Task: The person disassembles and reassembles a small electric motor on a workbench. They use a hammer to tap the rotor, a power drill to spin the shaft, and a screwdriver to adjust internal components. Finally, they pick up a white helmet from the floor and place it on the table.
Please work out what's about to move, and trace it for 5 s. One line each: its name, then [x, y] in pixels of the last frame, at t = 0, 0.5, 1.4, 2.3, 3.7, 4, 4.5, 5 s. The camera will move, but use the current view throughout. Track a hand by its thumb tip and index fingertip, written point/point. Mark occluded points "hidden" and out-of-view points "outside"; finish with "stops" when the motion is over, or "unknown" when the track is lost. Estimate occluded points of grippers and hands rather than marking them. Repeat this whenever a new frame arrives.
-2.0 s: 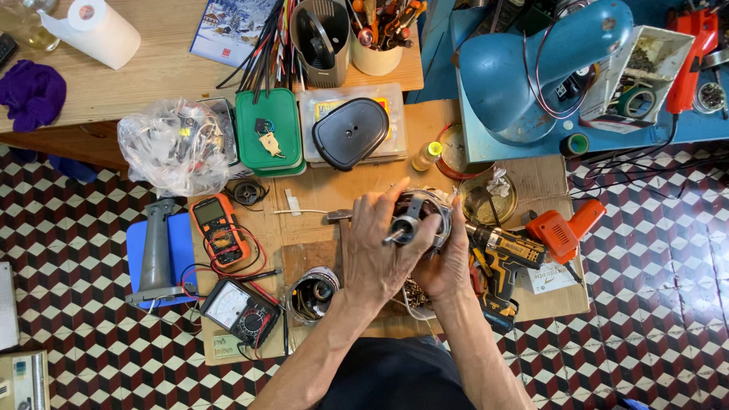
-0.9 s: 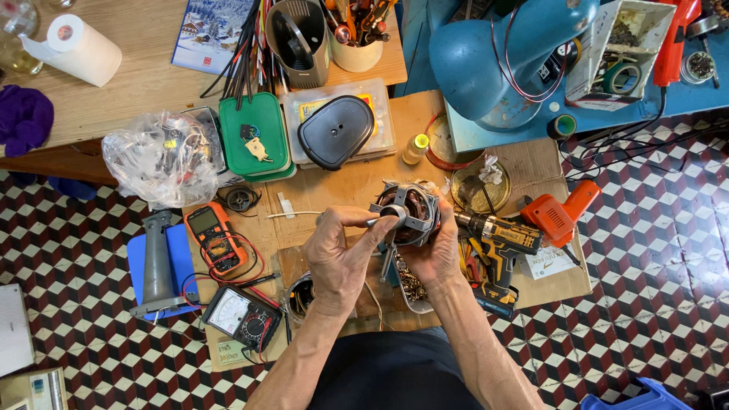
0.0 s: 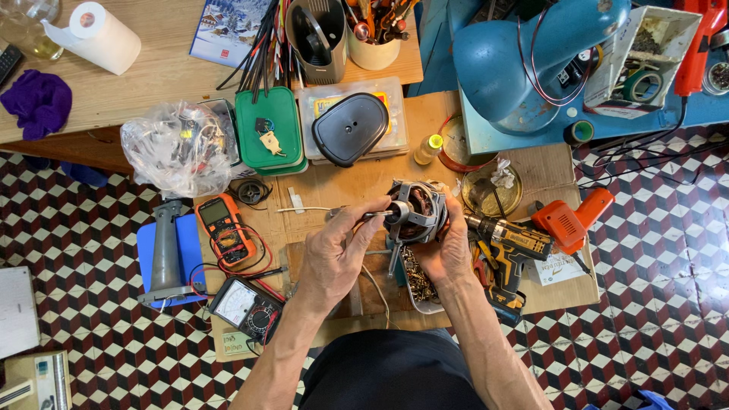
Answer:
small grey electric motor: [415, 212] [418, 219] [413, 222] [420, 221] [418, 208] [427, 207] [440, 209] [442, 224]
left hand: [379, 225]/[383, 204] [368, 260]/[366, 276] [383, 267]/[373, 278] [387, 261]/[384, 272] [357, 192]/[363, 192] [366, 187]/[374, 191] [384, 192]/[396, 194] [398, 204]/[404, 198]
right hand: [450, 191]/[428, 186] [444, 186]/[439, 171] [437, 188]/[426, 168] [450, 183]/[433, 165] [445, 216]/[431, 203] [452, 215]/[442, 206] [474, 214]/[458, 206] [480, 223]/[451, 215]

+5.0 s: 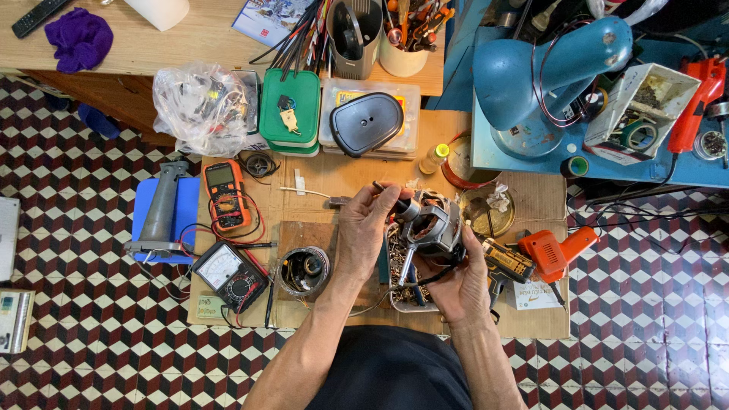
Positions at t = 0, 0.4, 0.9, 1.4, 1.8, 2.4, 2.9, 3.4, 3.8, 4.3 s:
small grey electric motor: [432, 224] [435, 225] [432, 219] [436, 223] [430, 219] [431, 223] [427, 228] [424, 231] [416, 227] [398, 232]
left hand: [394, 194]/[400, 192] [385, 188]/[390, 187] [381, 183]/[386, 191] [391, 194]/[399, 192] [379, 194]/[383, 195] [363, 198]/[370, 188] [361, 194]/[369, 196] [363, 194]/[373, 204] [398, 211]/[405, 214] [393, 221]/[390, 205]
right hand: [467, 231]/[442, 221] [470, 230]/[450, 220] [466, 230]/[452, 222] [471, 227]/[450, 220] [463, 233]/[455, 224] [434, 245]/[467, 208] [427, 254]/[468, 210] [426, 253]/[465, 209] [435, 246]/[457, 210] [447, 230]/[437, 230]

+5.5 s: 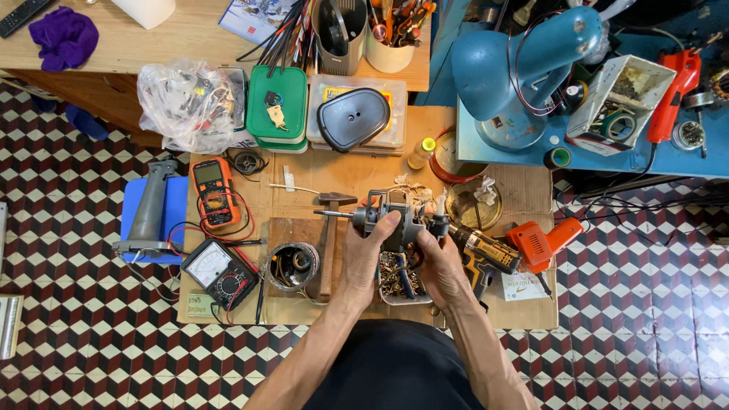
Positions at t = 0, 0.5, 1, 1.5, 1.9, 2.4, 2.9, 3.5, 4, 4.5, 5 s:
small grey electric motor: [395, 223] [419, 215] [417, 215] [417, 215] [423, 214] [429, 212] [427, 213] [430, 209] [398, 206] [382, 230] [382, 219]
left hand: [394, 218]/[389, 207] [346, 203]/[353, 186] [346, 194]/[346, 204] [348, 200]/[355, 194] [362, 205]/[362, 194] [361, 202]/[352, 231] [360, 202]/[354, 233] [411, 235]/[388, 216] [419, 241]/[393, 201] [347, 234]/[373, 226] [369, 226]/[375, 220]
right hand: [422, 233]/[415, 219] [449, 228]/[448, 221] [440, 228]/[438, 215] [446, 224]/[439, 215] [455, 220]/[441, 211] [463, 213]/[450, 203] [460, 214]/[449, 207] [449, 224]/[455, 212] [395, 261]/[440, 214] [441, 208]/[429, 205] [451, 225]/[438, 222]

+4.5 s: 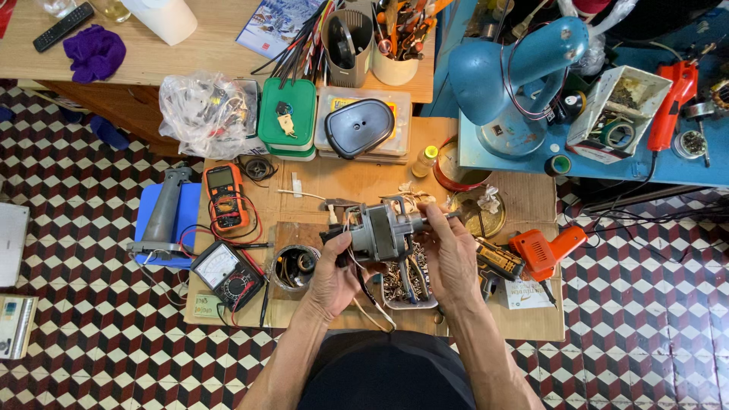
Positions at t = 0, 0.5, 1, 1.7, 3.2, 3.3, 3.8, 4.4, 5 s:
small grey electric motor: [380, 231] [381, 222] [397, 223] [442, 189] [393, 176] [393, 182] [385, 203] [282, 260] [251, 272]
blue-handled pliers: [408, 281] [408, 281] [408, 281] [408, 281] hidden hidden [429, 269] [368, 246] [326, 278]
left hand: [346, 233]/[372, 228] [368, 227]/[375, 224] [365, 220]/[400, 219] [407, 169]/[445, 182] [369, 151]/[399, 167] [368, 159]/[396, 174] [369, 174]/[392, 192] [275, 248]/[255, 241] [259, 264]/[220, 261]
right hand: [438, 211]/[426, 209] [447, 228]/[435, 225] [430, 230]/[430, 223] [447, 223]/[456, 200] [392, 277]/[406, 251] [395, 281]/[409, 251] [423, 265]/[419, 265] [363, 268]/[365, 263] [329, 300]/[339, 264]

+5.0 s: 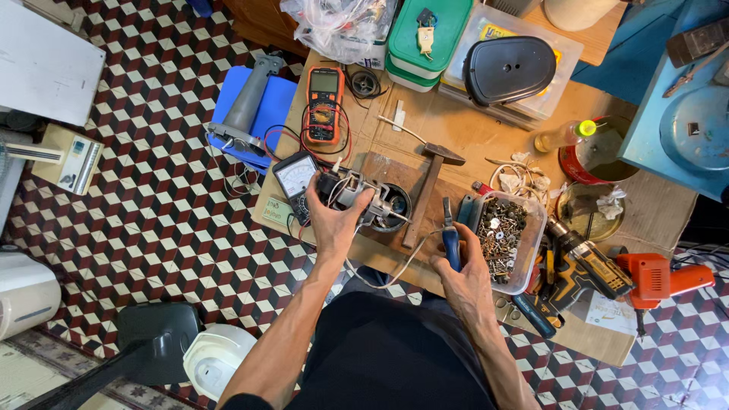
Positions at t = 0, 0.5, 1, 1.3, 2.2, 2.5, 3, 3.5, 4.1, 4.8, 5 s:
small grey electric motor: [355, 196] [358, 195] [355, 198] [354, 198] [470, 182] [555, 188] [605, 186] [592, 186] [559, 169] [568, 165] [575, 164]
blue-handled pliers: [450, 236] [410, 215] [411, 204] [419, 196] [493, 239] [522, 255] stops
left hand: [369, 191]/[324, 173] [374, 202]/[325, 176] [372, 203]/[323, 180] [373, 200]/[323, 181] [440, 154]/[478, 162] [529, 153]/[564, 171] [561, 157]/[585, 179] [548, 159]/[566, 181] [556, 156]/[530, 139] [555, 143]/[544, 146] [552, 143]/[544, 146]
right hand: [435, 256]/[453, 221] [397, 234]/[423, 195] [398, 226]/[420, 181] [397, 224]/[416, 178] [491, 248]/[520, 224] [625, 252]/[642, 235] [636, 230]/[668, 202] [639, 215]/[655, 205] [623, 216]/[622, 265] [637, 219]/[624, 247] [637, 221]/[649, 237]

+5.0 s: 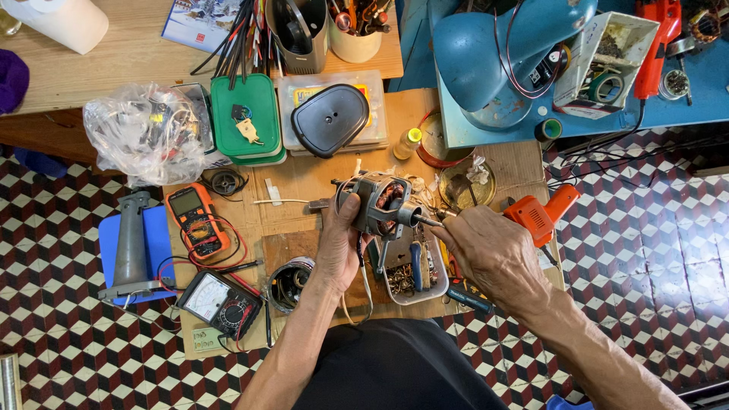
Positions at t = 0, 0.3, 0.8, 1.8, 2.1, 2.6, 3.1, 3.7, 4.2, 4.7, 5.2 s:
small grey electric motor: [378, 205] [378, 203] [382, 204] [373, 215] [363, 218] [361, 228] [385, 236] [404, 214] [404, 191] [406, 185] [400, 183]
left hand: [351, 200]/[361, 193] [354, 200]/[355, 189] [363, 205]/[351, 186] [342, 211]/[361, 201] [367, 244]/[352, 204] [370, 244]/[378, 227] [338, 235]/[384, 222] [406, 238]/[378, 193] [407, 207]/[392, 166] [413, 210]/[401, 152] [410, 207]/[388, 150]
right hand: [437, 231]/[455, 236] [447, 219]/[459, 250] [441, 233]/[460, 234] [397, 225]/[428, 242] [374, 223]/[407, 238] [336, 256]/[378, 253] [425, 252]/[417, 210] [429, 238]/[440, 185] [419, 229]/[419, 183] [414, 225]/[418, 172] [413, 222]/[419, 169]

